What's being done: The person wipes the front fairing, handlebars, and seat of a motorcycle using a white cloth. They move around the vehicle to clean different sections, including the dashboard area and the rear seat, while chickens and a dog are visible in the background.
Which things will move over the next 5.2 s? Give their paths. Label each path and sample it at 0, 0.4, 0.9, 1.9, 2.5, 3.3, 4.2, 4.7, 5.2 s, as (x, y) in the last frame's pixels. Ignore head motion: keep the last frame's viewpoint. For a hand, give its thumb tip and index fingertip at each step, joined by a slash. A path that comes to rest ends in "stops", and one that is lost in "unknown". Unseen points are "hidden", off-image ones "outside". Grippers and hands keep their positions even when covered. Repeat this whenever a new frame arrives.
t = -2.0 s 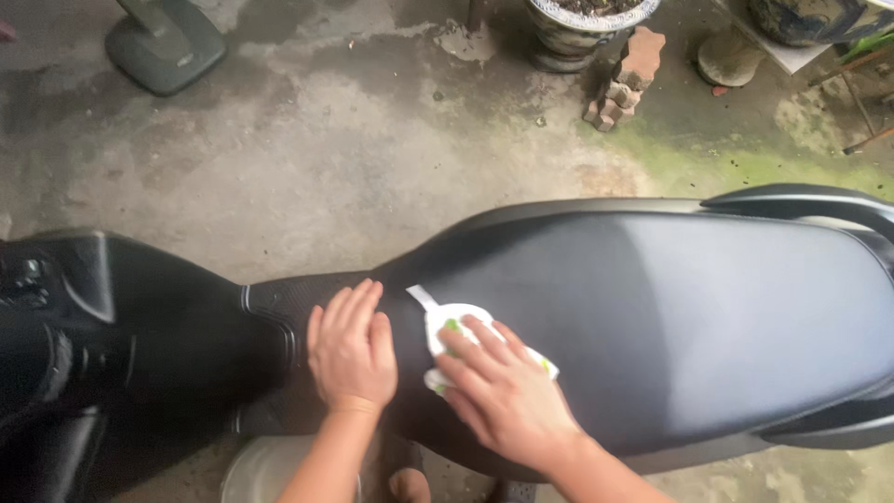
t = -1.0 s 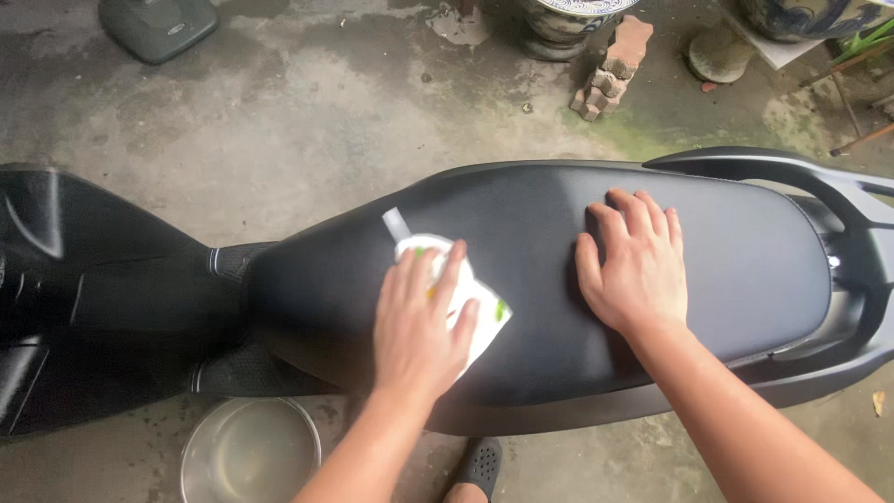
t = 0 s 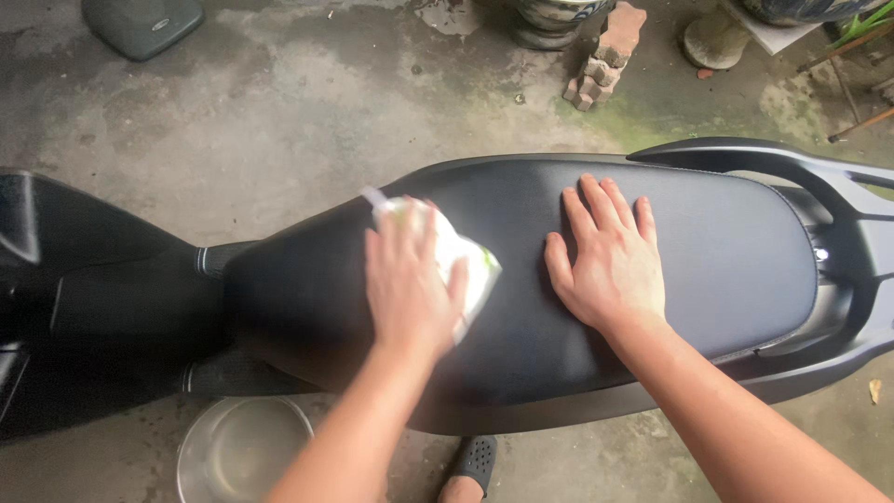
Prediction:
white cloth with green print: (444, 263) (390, 236) (403, 244) (446, 275) (430, 274) (422, 244) (391, 284) (426, 303) (376, 351)
left hand: (457, 259)/(423, 211) (398, 220)/(371, 193) (407, 228)/(375, 192) (479, 276)/(464, 236) (459, 273)/(446, 238) (442, 229)/(415, 199) (426, 269)/(397, 232) (452, 312)/(432, 265) (396, 343)/(363, 314)
right hand: (553, 241)/(567, 196) (554, 241)/(569, 197) (551, 239)/(570, 202) (551, 202)/(578, 190) (549, 212)/(572, 189) (549, 207)/(560, 167) (549, 204)/(562, 162) (548, 205)/(560, 162) (507, 261)/(540, 205)

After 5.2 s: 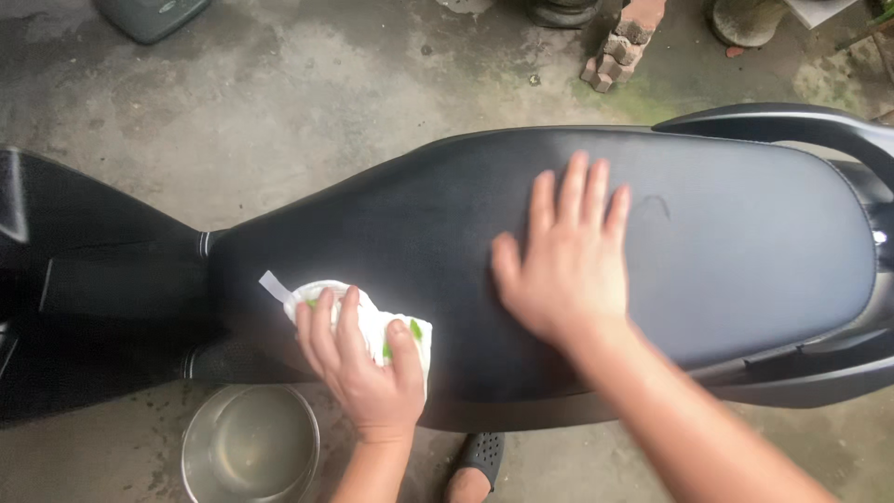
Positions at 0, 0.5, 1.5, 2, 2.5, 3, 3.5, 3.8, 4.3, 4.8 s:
white cloth with green print: (366, 333) (305, 333) (426, 383) (386, 412) (404, 400) (404, 445) (395, 436) (422, 452) (394, 420) (411, 443)
left hand: (388, 324)/(353, 291) (303, 322)/(246, 320) (460, 418)/(435, 363) (400, 416)/(375, 382) (413, 405)/(381, 376) (428, 447)/(384, 424) (381, 448)/(350, 422) (427, 462)/(377, 446) (379, 435)/(347, 420) (412, 452)/(359, 430)
right hand: (515, 235)/(553, 173) (485, 247)/(523, 185) (480, 249)/(520, 192) (456, 293)/(508, 272) (451, 405)/(471, 395) (443, 473)/(432, 440) (442, 460)/(430, 426) (444, 467)/(435, 436) (445, 459)/(433, 432) (445, 469)/(437, 429)

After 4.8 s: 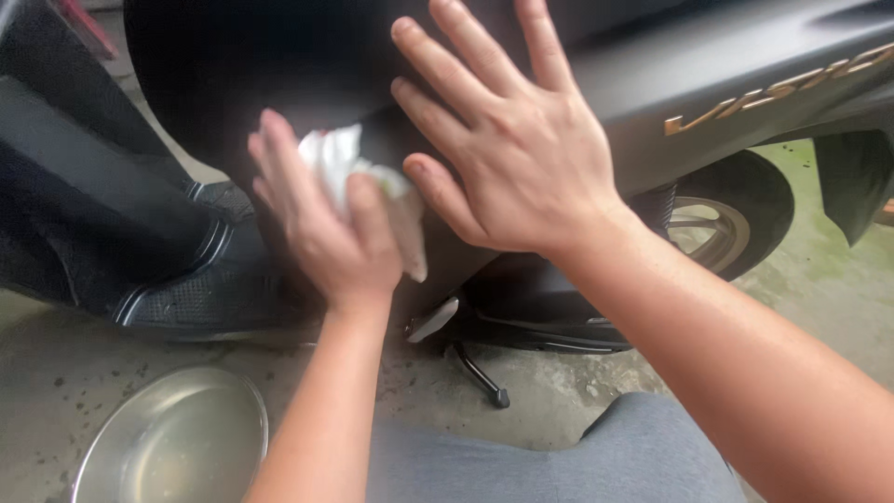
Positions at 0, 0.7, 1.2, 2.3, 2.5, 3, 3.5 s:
white cloth with green print: (360, 184) (353, 226) (402, 235) (604, 119) (635, 93) (730, 57) (692, 65)
left hand: (356, 174)/(274, 126) (329, 220)/(289, 188) (410, 236)/(354, 201) (503, 35)/outside (511, 40)/outside (505, 41)/outside (537, 80)/outside
right hand: (406, 166)/(397, 85) (514, 217)/(494, 146) (509, 155)/(519, 119) (546, 150)/(578, 91) (613, 96)/(615, 31) (660, 48)/(675, 62) (596, 96)/(607, 42)

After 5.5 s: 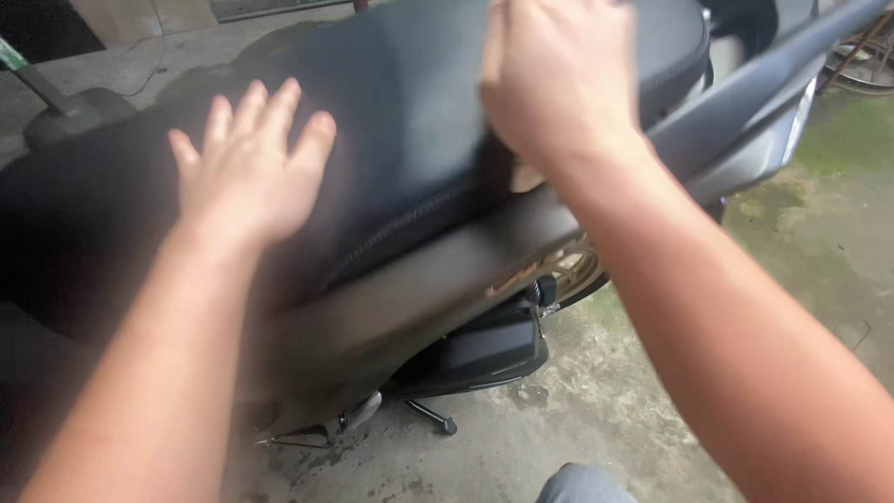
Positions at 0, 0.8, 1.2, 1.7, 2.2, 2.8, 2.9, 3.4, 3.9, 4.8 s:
white cloth with green print: (528, 165) (386, 94) (428, 1) outside outside outside (417, 50) (483, 7) (488, 24) outside
left hand: (329, 118)/(295, 86) (301, 83)/(262, 78) (331, 89)/(310, 57) (310, 97)/(310, 61) (321, 100)/(307, 59) (321, 100)/(303, 63) (323, 100)/(305, 62) (326, 102)/(308, 68) (324, 101)/(305, 56) outside
right hand: outside/(487, 24) (366, 101)/(383, 37) (409, 13)/outside outside outside (441, 4)/outside (419, 48)/(407, 13) (479, 10)/outside (495, 24)/(481, 1) (696, 8)/outside

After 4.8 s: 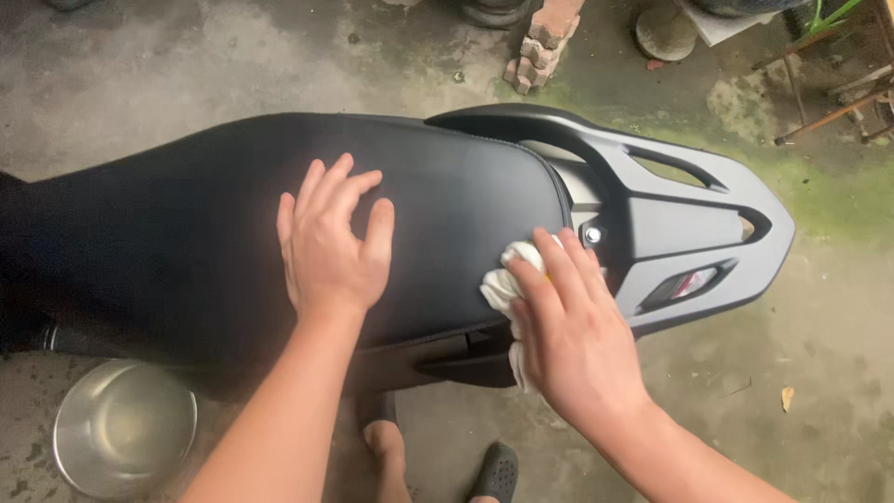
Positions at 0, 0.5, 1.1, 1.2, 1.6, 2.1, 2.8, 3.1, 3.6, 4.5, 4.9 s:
white cloth with green print: (522, 291) (564, 346) (578, 348) (558, 337) (628, 320) (658, 292) (672, 246) (701, 278) (723, 266) (587, 117) (663, 167)
left hand: (383, 210)/(382, 184) (416, 241)/(376, 196) (396, 250)/(379, 209) (394, 249)/(377, 207) (399, 252)/(385, 210) (400, 252)/(386, 210) (601, 239)/(566, 178) (593, 242)/(568, 182) (590, 241)/(574, 177) (594, 230)/(573, 161) (585, 225)/(564, 148)
right hand: (512, 307)/(505, 269) (573, 358)/(562, 328) (559, 375)/(557, 350) (555, 359)/(549, 333) (610, 359)/(613, 325) (650, 329)/(646, 298) (678, 226)/(690, 216) (703, 309)/(712, 281) (730, 295)/(737, 265) (589, 139)/(591, 122) (656, 175)/(660, 162)

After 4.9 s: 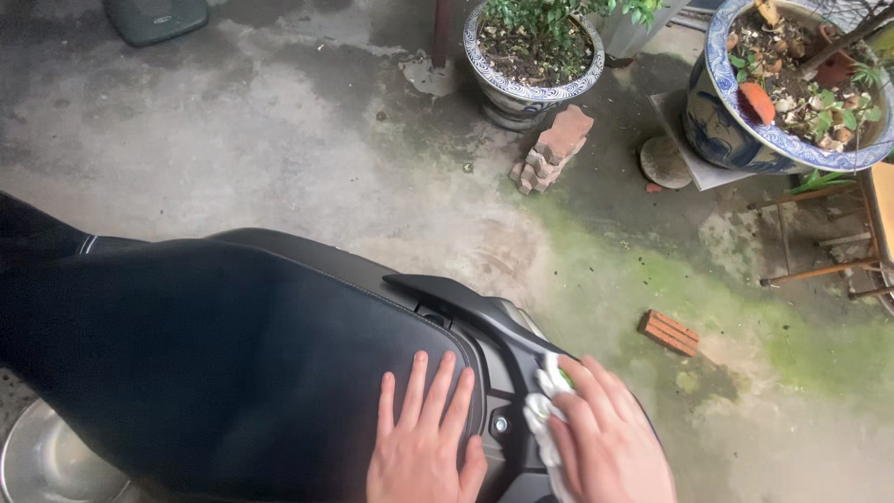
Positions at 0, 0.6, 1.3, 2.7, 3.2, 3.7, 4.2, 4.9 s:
white cloth with green print: (552, 408) (505, 369) (502, 346) (433, 377) (418, 379) (318, 333) (290, 361) (322, 370)
left hand: (478, 443)/(471, 372) (422, 352)/(373, 314) (407, 345)/(369, 318) (472, 363)/(438, 332) (457, 348)/(406, 321) (344, 297)/(285, 289) (308, 323)/(253, 312) (332, 327)/(274, 329)
right hand: (543, 416)/(553, 400) (501, 382)/(502, 365) (502, 354)/(498, 333) (441, 299)/(423, 281) (441, 288)/(421, 285) (430, 279)/(408, 277) (433, 289)/(414, 281) (366, 274)/(383, 269)

